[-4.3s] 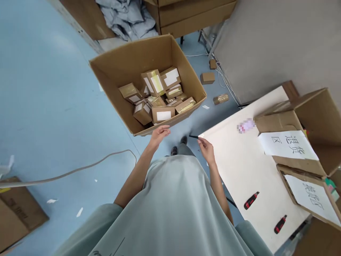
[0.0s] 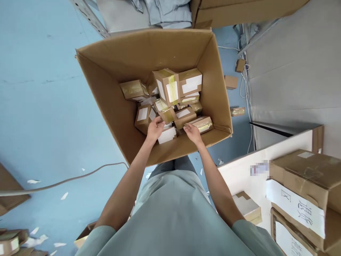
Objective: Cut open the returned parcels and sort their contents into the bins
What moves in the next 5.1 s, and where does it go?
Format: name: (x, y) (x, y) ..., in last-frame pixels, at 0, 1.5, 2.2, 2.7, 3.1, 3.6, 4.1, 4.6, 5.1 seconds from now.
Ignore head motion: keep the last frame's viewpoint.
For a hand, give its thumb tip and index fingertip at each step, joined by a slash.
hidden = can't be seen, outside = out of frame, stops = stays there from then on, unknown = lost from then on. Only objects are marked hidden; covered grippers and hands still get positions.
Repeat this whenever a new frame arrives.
parcel with yellow tape over label: (167, 87) (223, 163) (238, 200) (241, 203) stops
long parcel with clear tape and white label: (190, 82) (190, 82) (190, 82) (190, 82) (190, 82) (190, 82) (186, 83) (181, 85) (176, 107)
left hand: (165, 121)/(162, 116) (212, 183)/(208, 171) (239, 231)/(232, 222) (239, 208)/(232, 195) (189, 158)/(188, 153) (166, 120)/(166, 119) (179, 88)/(177, 81) (174, 91)/(175, 84) (165, 113)/(164, 114)
right hand: (183, 127)/(183, 124) (256, 177)/(254, 166) (252, 206)/(255, 200) (242, 197)/(243, 185) (213, 162)/(212, 154) (197, 123)/(196, 119) (195, 85)/(200, 81) (187, 80)/(193, 76) (191, 102)/(193, 95)

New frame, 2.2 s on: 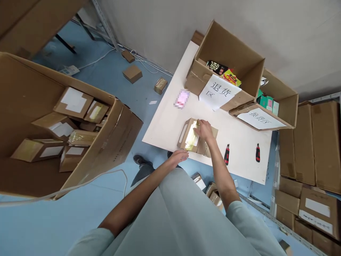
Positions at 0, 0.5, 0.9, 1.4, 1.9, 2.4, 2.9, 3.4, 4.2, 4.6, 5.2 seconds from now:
brown taped parcel: (209, 142) (209, 142) (209, 142) (209, 142) (209, 142) (209, 142) (209, 142) (209, 142) (217, 143) (228, 143) (243, 133)
parcel with yellow tape over label: (191, 135) (197, 135) (197, 135) (197, 135) (197, 135) (197, 135) (197, 135) (197, 135) (199, 136) (212, 137) (227, 128)
long parcel with clear tape and white label: (74, 102) (74, 102) (74, 102) (74, 102) (71, 105) (72, 110) (56, 128) (92, 122) (184, 130) (199, 129) (215, 121)
left hand: (192, 153)/(189, 153) (150, 138)/(153, 136) (76, 149)/(83, 146) (52, 144)/(54, 143) (65, 113)/(58, 111) (64, 119)/(60, 115) (44, 141)/(51, 142) (78, 139)/(78, 135) (185, 145)/(180, 137) (197, 138)/(193, 134) (214, 129)/(211, 127)
right hand: (195, 128)/(196, 122) (159, 129)/(159, 122) (109, 131)/(110, 127) (74, 120)/(79, 119) (66, 99)/(76, 93) (62, 103)/(71, 95) (38, 112)/(40, 106) (79, 108)/(84, 98) (196, 152)/(205, 140) (205, 152)/(214, 144) (223, 139)/(229, 135)

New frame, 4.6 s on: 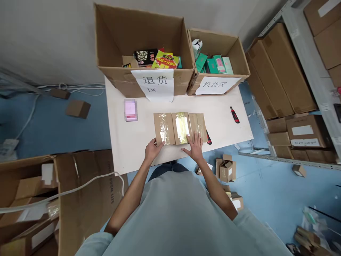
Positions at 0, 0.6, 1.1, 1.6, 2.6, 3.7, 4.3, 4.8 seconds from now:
brown taped parcel: (198, 127) (208, 107) (211, 100) stops
parcel with yellow tape over label: (182, 128) (192, 110) (194, 103) stops
long parcel with clear tape and white label: (164, 129) (177, 110) (179, 107) (180, 116) (167, 143) (174, 143) (173, 135) (174, 142)
left hand: (164, 141)/(160, 138) (178, 121)/(175, 120) (182, 118)/(175, 116) (180, 132)/(176, 133) (155, 147)/(151, 143) (163, 149)/(156, 148) (157, 132)/(154, 136) (159, 144)/(156, 144)
right hand: (182, 147)/(186, 134) (193, 124)/(197, 116) (196, 115)/(200, 108) (182, 112)/(181, 106) (181, 142)/(184, 143) (190, 141)/(190, 142) (184, 124)/(189, 130) (188, 138)/(189, 140)

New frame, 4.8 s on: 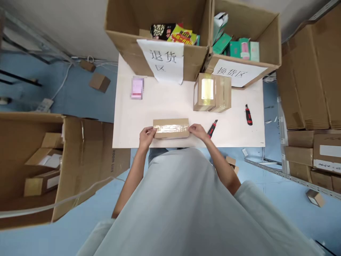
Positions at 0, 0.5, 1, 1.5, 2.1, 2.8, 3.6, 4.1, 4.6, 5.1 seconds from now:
brown taped parcel: (223, 93) (223, 93) (215, 93) (214, 90) stops
parcel with yellow tape over label: (205, 92) (205, 92) (197, 93) (196, 89) stops
long parcel with clear tape and white label: (171, 129) (171, 130) (171, 130) (176, 130) (179, 130) (178, 130) (178, 129) (180, 130) (181, 130) (173, 131)
red and black utility knife: (212, 129) (212, 129) (212, 129) (213, 128) (196, 128) (161, 132) (167, 130) (188, 128) (206, 129) (200, 131)
left hand: (156, 127)/(153, 126) (198, 107)/(191, 96) (196, 112)/(193, 102) (168, 117)/(164, 109) (164, 134)/(160, 127) (164, 135)/(165, 129) (164, 134)/(165, 130) (164, 134)/(165, 130) (166, 133)/(166, 129) (159, 133)/(157, 130)
right hand: (187, 128)/(189, 130) (219, 105)/(230, 102) (212, 106)/(219, 102) (206, 128)/(218, 123) (200, 127)/(200, 125) (172, 133)/(172, 130) (183, 134)/(177, 129) (204, 131)/(196, 127) (213, 131)/(209, 129) (200, 132)/(198, 131)

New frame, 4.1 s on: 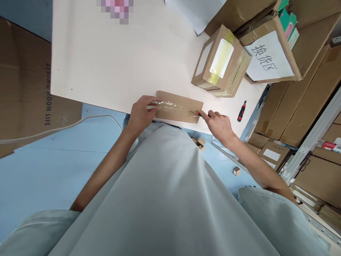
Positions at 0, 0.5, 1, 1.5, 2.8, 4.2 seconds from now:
long parcel with clear tape and white label: (178, 107) (179, 108) (168, 105) (183, 103) (191, 106) (187, 108)
red and black utility knife: (200, 114) (215, 121) (204, 119) (222, 108) (185, 117) (219, 121)
left hand: (160, 108)/(162, 101) (163, 107)/(162, 100) (152, 103)/(147, 97) (163, 108)/(163, 99) (185, 100)/(182, 96) (203, 115)/(204, 110)
right hand: (210, 120)/(200, 112) (215, 122)/(210, 117) (199, 117)/(196, 114) (212, 108)/(206, 102) (184, 126)/(184, 111) (208, 121)/(205, 119)

